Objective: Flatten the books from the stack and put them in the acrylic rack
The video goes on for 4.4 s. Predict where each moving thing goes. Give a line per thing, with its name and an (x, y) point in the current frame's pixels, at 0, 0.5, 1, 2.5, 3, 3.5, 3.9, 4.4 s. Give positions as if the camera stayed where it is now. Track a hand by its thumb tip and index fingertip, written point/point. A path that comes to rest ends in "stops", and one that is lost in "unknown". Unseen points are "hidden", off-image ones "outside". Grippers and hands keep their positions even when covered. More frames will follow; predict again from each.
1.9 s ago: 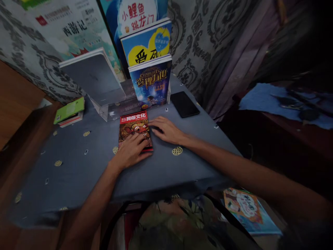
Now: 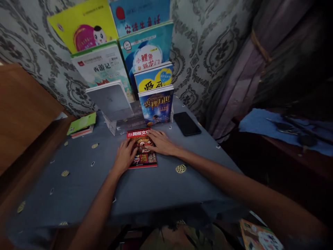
red book with lion-dance cover: (142, 147) (139, 149) (138, 149) (117, 131) (116, 129) stops
left hand: (136, 147)/(136, 140) (132, 145)/(132, 139) (128, 143)/(129, 139) (98, 120)/(112, 119) (97, 120)/(111, 119) (100, 121)/(113, 121) stops
right hand: (145, 147)/(145, 135) (146, 155)/(143, 142) (147, 150)/(147, 134) (129, 120)/(130, 127) (128, 119)/(129, 124) (131, 125)/(131, 126) stops

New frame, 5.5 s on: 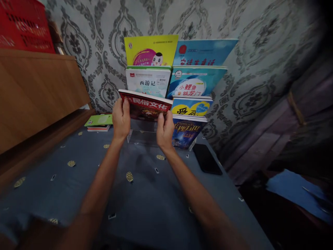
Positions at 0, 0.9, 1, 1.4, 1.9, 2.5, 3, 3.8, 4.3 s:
left hand: (126, 100)/(130, 104) (130, 103)/(131, 110) (130, 103)/(131, 110) (130, 103)/(131, 109) (128, 106)/(129, 112) (131, 111)/(131, 109) (131, 115)/(132, 112) stops
right hand: (162, 114)/(157, 113) (155, 112)/(155, 109) (155, 112)/(154, 109) (157, 111)/(156, 106) (151, 114)/(151, 105) (153, 118)/(157, 108) (153, 119)/(154, 111) stops

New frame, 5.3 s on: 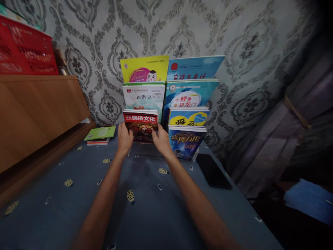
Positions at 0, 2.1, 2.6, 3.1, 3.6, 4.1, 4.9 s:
green book with illustrated front cover: (100, 133) (100, 133) (103, 134) (103, 133) (104, 135) (106, 138) hidden
left hand: (129, 130)/(129, 124) (117, 142)/(115, 138) (116, 142)/(115, 141) (116, 143)/(114, 142) (113, 146)/(113, 143) (111, 148)/(110, 141) unknown

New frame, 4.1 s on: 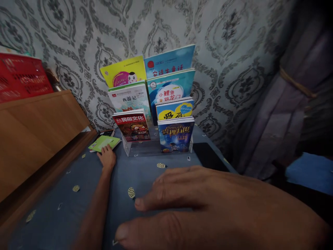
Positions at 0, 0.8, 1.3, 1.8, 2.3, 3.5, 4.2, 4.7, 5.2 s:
green book with illustrated front cover: (105, 143) hidden hidden (110, 167) (116, 172) (149, 174) (148, 184) stops

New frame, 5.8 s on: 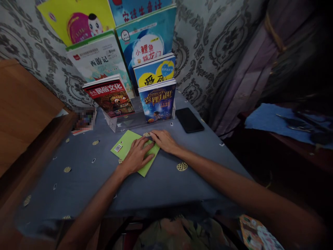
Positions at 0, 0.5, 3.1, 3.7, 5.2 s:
green book with illustrated front cover: (135, 151) (135, 151) (146, 143) (147, 148) (147, 150)
left hand: (153, 155)/(155, 144) (155, 162)/(159, 149) (131, 129)/(130, 131) (131, 136)/(132, 132) (140, 140)/(140, 134)
right hand: (150, 134)/(150, 139) (148, 134)/(146, 139) (152, 127)/(152, 128) (153, 133)/(152, 129) (145, 146)/(142, 137)

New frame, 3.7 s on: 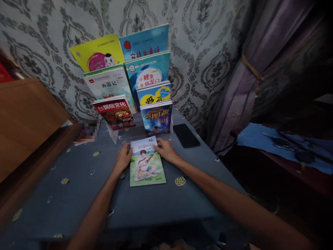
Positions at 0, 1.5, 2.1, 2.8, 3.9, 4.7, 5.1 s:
left hand: (132, 148)/(132, 145) (139, 153)/(140, 146) (143, 151)/(146, 147) (148, 148)/(149, 144) (152, 147)/(154, 141) (152, 148)/(155, 146) (152, 149)/(154, 146)
right hand: (152, 146)/(151, 142) (144, 158)/(141, 150) (145, 158)/(142, 148) (152, 152)/(149, 145) (155, 149)/(152, 144) (155, 152)/(151, 147) (156, 153)/(152, 148)

